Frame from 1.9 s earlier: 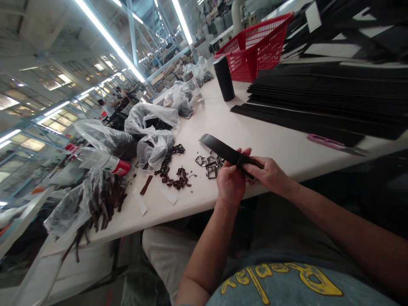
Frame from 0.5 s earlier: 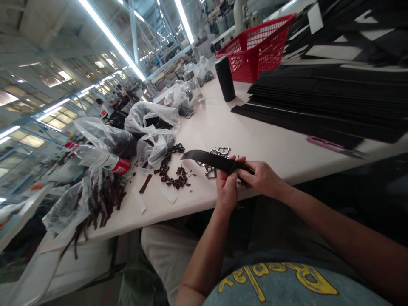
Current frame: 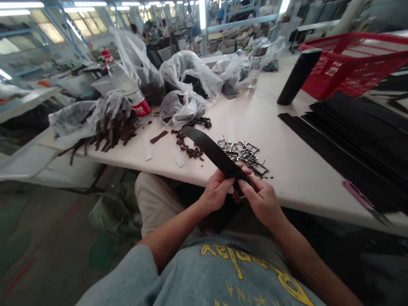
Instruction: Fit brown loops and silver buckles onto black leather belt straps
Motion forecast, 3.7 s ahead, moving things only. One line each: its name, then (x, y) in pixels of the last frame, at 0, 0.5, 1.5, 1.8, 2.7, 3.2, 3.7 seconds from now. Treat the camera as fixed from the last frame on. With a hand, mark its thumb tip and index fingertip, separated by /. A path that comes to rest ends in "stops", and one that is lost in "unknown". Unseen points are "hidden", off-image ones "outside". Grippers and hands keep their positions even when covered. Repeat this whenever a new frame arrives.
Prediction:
black leather belt strap with buckle: (218, 156) (173, 187) (164, 196) (165, 195) (169, 193) (175, 192) (175, 192)
left hand: (237, 177)/(242, 166) (187, 209)/(194, 190) (176, 218)/(185, 201) (173, 207)/(185, 202) (181, 211)/(186, 200) (179, 208)/(191, 198) (180, 212)/(189, 198)
right hand: (237, 181)/(237, 188) (188, 207)/(195, 210) (177, 216)/(185, 221) (178, 215)/(186, 219) (180, 217)/(186, 218) (182, 214)/(187, 218) (181, 214)/(187, 218)

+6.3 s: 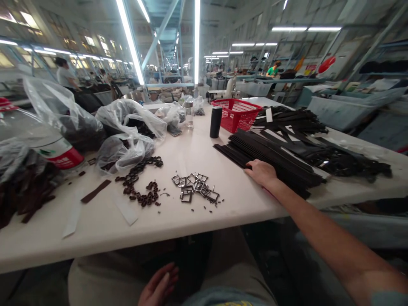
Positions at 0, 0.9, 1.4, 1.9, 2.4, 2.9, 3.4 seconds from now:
black leather belt strap: (255, 156) (252, 159) (239, 155) (192, 285) (189, 253) (190, 253) (185, 258)
right hand: (245, 168)/(246, 166) (244, 166)/(247, 165) (251, 171)/(246, 169) (236, 283)/(231, 286) (196, 260)/(193, 240) (191, 257)/(190, 243) (192, 260)/(194, 260)

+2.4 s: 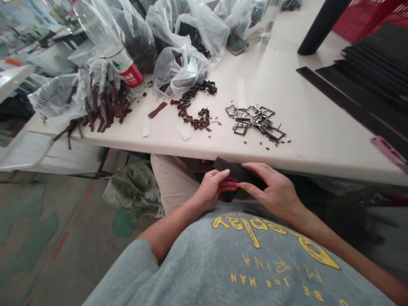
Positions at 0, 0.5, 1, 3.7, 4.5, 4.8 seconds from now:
black leather belt strap: (241, 173) (240, 174) (235, 176) (307, 136) (273, 160) (268, 167)
brown leather loop: hidden hidden hidden (216, 99) (249, 153) (249, 165)
left hand: (232, 169)/(232, 176) (233, 171)/(238, 178) (229, 175)/(226, 166) (215, 95)/(213, 106) (255, 144)/(252, 149) (257, 153)/(248, 161)
right hand: (244, 181)/(243, 167) (238, 178)/(238, 170) (239, 180)/(239, 182) (306, 139)/(305, 140) (275, 165)/(270, 168) (267, 172)/(262, 174)

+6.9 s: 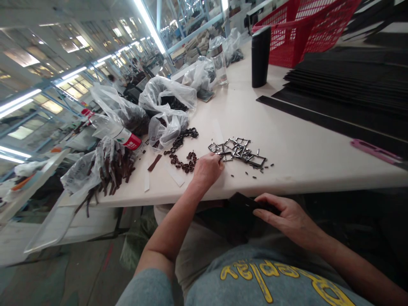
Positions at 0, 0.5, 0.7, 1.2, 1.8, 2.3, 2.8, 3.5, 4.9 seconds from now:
black leather belt strap: (250, 205) (267, 178) (260, 174) (252, 181) (250, 196) (250, 189) (249, 196) (244, 190) (233, 202)
silver buckle: (222, 160) (225, 171) (239, 186) (248, 189) (239, 189) (243, 190) (236, 193) (241, 198) (242, 206)
left hand: (220, 161)/(220, 163) (221, 169)/(221, 158) (235, 185)/(234, 166) (242, 190)/(246, 183) (232, 181)/(235, 177) (239, 187)/(240, 185) (230, 184)/(229, 180) (231, 191)/(234, 181) (239, 215)/(242, 202)
right hand: (253, 208)/(252, 210) (268, 184)/(263, 182) (261, 179)/(257, 176) (253, 191)/(245, 187) (256, 203)/(249, 205) (251, 195)/(244, 195) (251, 202)/(243, 199) (250, 198)/(244, 198) (237, 213)/(242, 217)

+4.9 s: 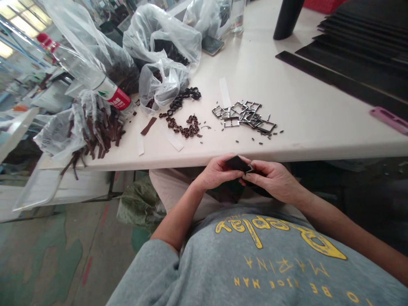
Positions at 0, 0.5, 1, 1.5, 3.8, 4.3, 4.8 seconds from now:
black leather belt strap: (238, 165) (240, 165) (242, 162) (240, 163) (232, 120) (230, 126) (237, 112)
brown leather loop: hidden hidden hidden hidden hidden (232, 131) (238, 117)
silver buckle: (249, 168) (251, 171) (257, 171) (252, 166) hidden (239, 153) (243, 133)
left hand: (247, 175)/(248, 165) (253, 165)/(250, 163) (255, 168)/(255, 162) (251, 165)/(254, 157) (239, 159)/(248, 160) (240, 156)/(242, 159) (250, 148)/(251, 152)
right hand: (242, 175)/(244, 180) (246, 181)/(244, 181) (248, 181)/(246, 183) (247, 175)/(247, 183) (253, 122)/(253, 114) (234, 156)/(224, 155) (240, 138)/(231, 145)

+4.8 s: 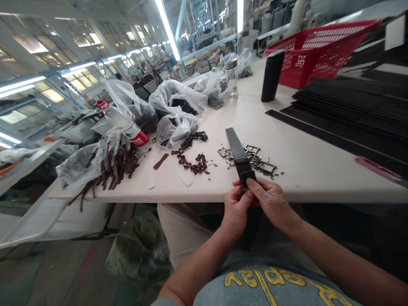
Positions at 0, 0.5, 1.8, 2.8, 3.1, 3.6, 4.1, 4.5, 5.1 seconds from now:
black leather belt strap: (240, 157) (252, 148) (265, 147) (252, 152) (245, 155) (246, 156) (244, 160) (245, 163) (242, 163)
brown leather loop: (241, 161) (254, 150) (268, 151) (254, 156) (247, 159) hidden hidden hidden hidden
brown leather loop: hidden hidden (178, 154) (222, 160) (243, 169) (251, 172) (251, 179) (247, 183) (255, 183)
left hand: (255, 189)/(256, 192) (233, 180)/(233, 176) (180, 156)/(180, 155) (221, 160)/(218, 164) (244, 173)/(237, 176) (252, 179)/(247, 168) (252, 177)/(254, 173) (251, 179)/(254, 183) (253, 186)/(253, 178)
right hand: (244, 179)/(238, 184) (255, 166)/(253, 172) (272, 172)/(269, 174) (260, 173)/(256, 180) (251, 175)/(248, 181) (252, 181)/(250, 187) (252, 186)/(253, 194) (249, 190)/(251, 198) (250, 193)/(249, 194)

